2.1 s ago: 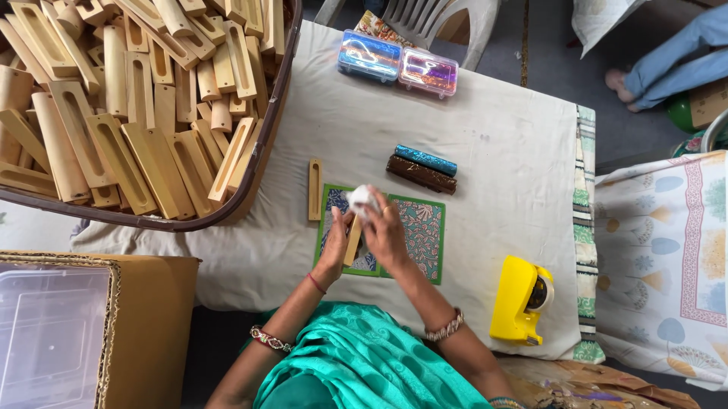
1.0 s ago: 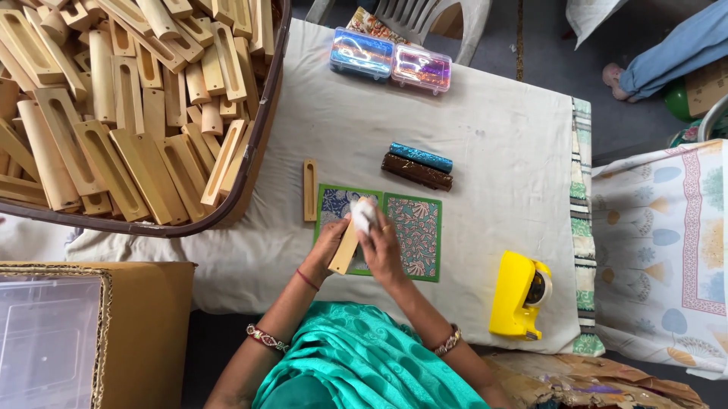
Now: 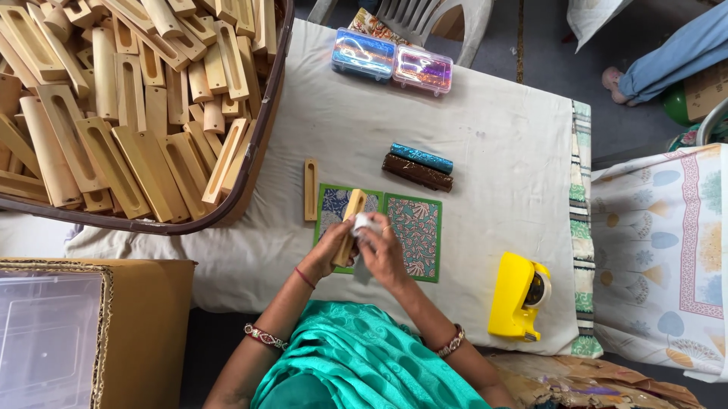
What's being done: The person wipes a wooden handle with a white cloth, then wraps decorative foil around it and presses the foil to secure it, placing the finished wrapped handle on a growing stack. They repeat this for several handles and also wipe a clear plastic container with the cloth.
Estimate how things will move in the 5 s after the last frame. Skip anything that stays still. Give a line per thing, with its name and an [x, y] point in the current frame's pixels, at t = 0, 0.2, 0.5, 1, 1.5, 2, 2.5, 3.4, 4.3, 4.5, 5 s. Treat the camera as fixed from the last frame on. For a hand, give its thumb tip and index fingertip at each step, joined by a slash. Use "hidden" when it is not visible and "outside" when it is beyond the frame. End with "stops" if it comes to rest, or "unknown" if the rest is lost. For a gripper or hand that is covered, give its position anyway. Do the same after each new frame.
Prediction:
slotted wooden handle: [348, 228] [351, 231] [351, 233] [343, 217] [361, 227] [365, 244] [347, 220] [351, 224] [354, 226] [356, 237] [350, 251]
white cloth: [365, 224] [369, 216] [368, 220] [347, 260] [386, 191] [393, 206] [359, 232] [353, 236] [356, 229] [377, 200] [362, 232]
left hand: [353, 214]/[359, 235] [347, 215]/[358, 238] [349, 217]/[356, 239] [336, 204]/[349, 220] [359, 220]/[371, 223] [367, 228]/[376, 242] [341, 208]/[357, 218] [346, 211]/[358, 216] [345, 213]/[362, 227] [349, 215]/[364, 238] [353, 221]/[363, 226]
right hand: [360, 241]/[360, 232] [367, 235]/[364, 228] [363, 236]/[362, 225] [348, 276]/[347, 263] [390, 194]/[386, 186] [389, 201]/[394, 207] [358, 235]/[356, 223] [351, 251]/[352, 240] [357, 246]/[357, 236] [375, 203]/[372, 193] [365, 223]/[376, 204]

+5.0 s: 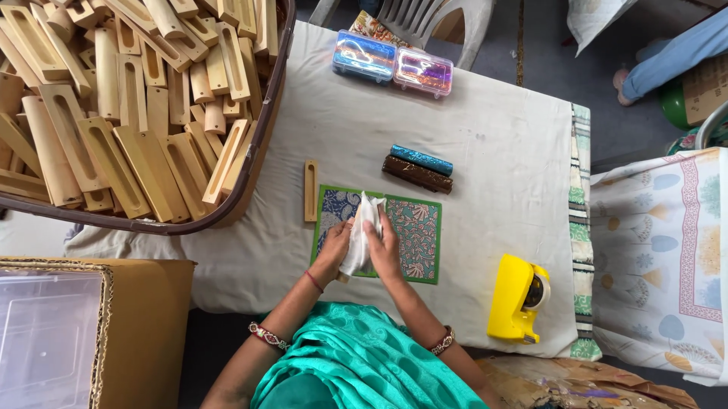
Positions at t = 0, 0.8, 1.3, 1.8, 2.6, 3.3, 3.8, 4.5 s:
slotted wooden handle: [350, 250] [340, 243] [343, 242] [346, 228] [335, 231] [361, 247] [334, 232] [338, 234]
white cloth: [363, 231] [357, 228] [362, 229] [335, 265] [347, 246] [371, 214] [367, 266] [355, 272]
left hand: [354, 220]/[364, 225] [340, 218]/[354, 229] [346, 219]/[355, 234] [337, 209]/[352, 222] [330, 205]/[345, 221] [362, 228]/[375, 236] [320, 213]/[337, 219] [328, 214]/[344, 225]
right hand: [366, 222]/[377, 203] [358, 243]/[350, 231] [362, 233]/[358, 225] [340, 278]/[333, 267] [350, 254]/[351, 239] [368, 223]/[372, 210] [367, 263]/[365, 248] [353, 261]/[351, 246]

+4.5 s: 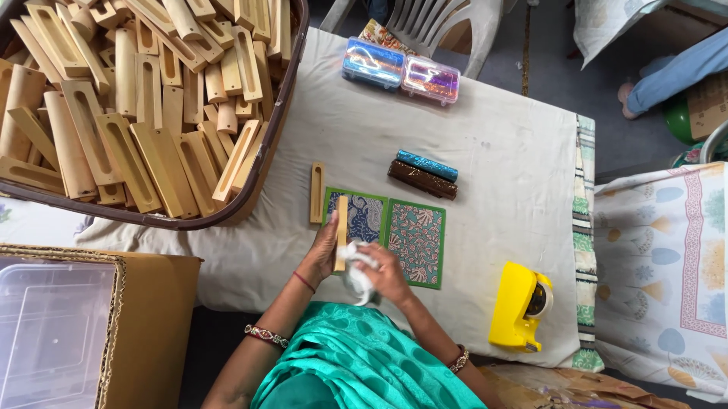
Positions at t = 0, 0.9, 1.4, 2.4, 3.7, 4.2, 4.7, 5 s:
slotted wooden handle: [341, 233] [351, 236] [325, 212] [333, 157] [357, 216] [348, 219] [367, 216] [366, 218]
slotted wooden handle: [317, 193] [317, 193] [317, 193] hidden [356, 228] [355, 229] hidden hidden
white cloth: [358, 270] [357, 254] [381, 267] [460, 270] [479, 275] stops
left hand: [331, 213]/[348, 224] [343, 222]/[353, 227] [329, 206]/[317, 200] [328, 190]/[312, 182] [344, 244]/[335, 214] [338, 240]/[336, 225] [336, 241]/[333, 223] [337, 234]/[338, 216]
right hand: [356, 260]/[354, 245] [357, 259]/[352, 249] [384, 261]/[378, 247] [461, 266]/[475, 254] [372, 233]/[363, 204] [372, 230]/[361, 214] [386, 231]/[381, 215] [387, 234]/[382, 212]

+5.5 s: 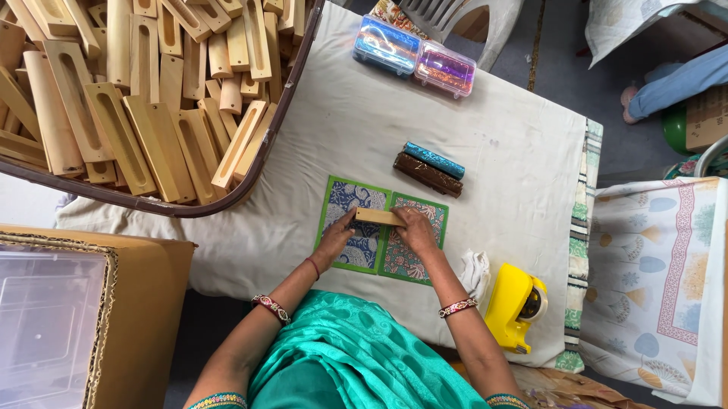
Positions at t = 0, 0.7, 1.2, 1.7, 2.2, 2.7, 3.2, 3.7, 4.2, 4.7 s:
slotted wooden handle: [380, 216] [377, 204] [415, 215] stops
blue and silver foil sheet: hidden hidden hidden hidden hidden outside outside outside [481, 279] [441, 271]
left hand: [353, 232]/[355, 207] [351, 213]/[350, 189] [324, 214]/[325, 207] [346, 231]/[347, 223] [427, 281]/[427, 279] [348, 229]/[351, 227] [391, 233]/[391, 232] [400, 238]/[399, 235] [440, 285]/[437, 242] [444, 327]/[453, 258]
right hand: [397, 228]/[391, 208] [390, 221]/[390, 191] [411, 253]/[422, 232] [491, 298]/[497, 284] [511, 398]/[527, 394] [588, 372]/[599, 362] outside outside [459, 269]/[450, 262] [417, 263]/[413, 259]

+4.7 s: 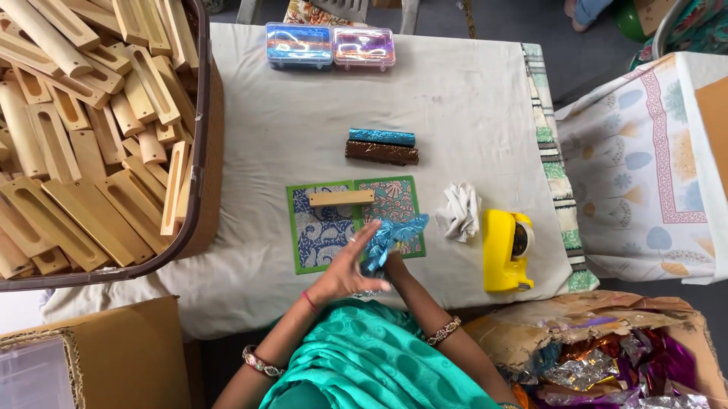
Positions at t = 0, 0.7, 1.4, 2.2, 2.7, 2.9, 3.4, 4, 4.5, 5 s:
slotted wooden handle: [341, 198] [341, 198] [341, 198] [342, 193] [408, 188] [408, 190] [413, 187] stops
blue and silver foil sheet: [392, 239] [334, 247] [340, 243] [339, 246] [343, 241] [344, 242] [336, 237] [328, 235] [337, 233] [339, 234]
left hand: [388, 291]/[377, 222] [300, 223]/[303, 228] [301, 227]/[298, 231] [342, 270]/[342, 231] [340, 263]/[349, 221] [340, 267]/[354, 222] [324, 287]/[339, 239] [339, 221]/[338, 198] [349, 240]/[333, 197] [350, 238]/[333, 196]
right hand: [374, 240]/[370, 237] [391, 239]/[401, 227] [369, 208]/[373, 217] [366, 202]/[351, 178] [420, 201]/[419, 182] [411, 200]/[414, 177] [339, 201]/[336, 181] [333, 195]/[340, 179] [381, 225]/[387, 201] [398, 288]/[402, 283]

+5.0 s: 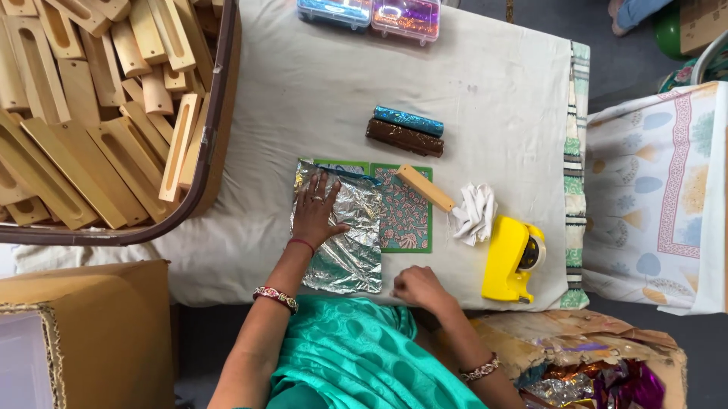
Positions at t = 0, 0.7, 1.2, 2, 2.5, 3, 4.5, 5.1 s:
slotted wooden handle: [427, 187] [427, 187] [405, 190] [336, 188] [341, 188] [343, 190] [350, 191] [354, 202]
blue and silver foil sheet: [340, 227] [338, 230] [339, 232] [330, 235] [332, 235] [331, 235] [334, 239] [336, 242]
left hand: [348, 229]/[338, 181] [345, 237]/[337, 184] [345, 240]/[337, 185] [319, 265]/[306, 226] [305, 179]/[307, 152] [312, 166]/[313, 164] [329, 196]/[331, 179] [323, 204]/[330, 191]
right hand: [389, 288]/[393, 282] [407, 224]/[423, 203] [408, 206]/[414, 185] [346, 201]/[341, 180] [359, 184]/[363, 168] [363, 182]/[366, 174] [363, 201]/[367, 181] [368, 209]/[374, 193]

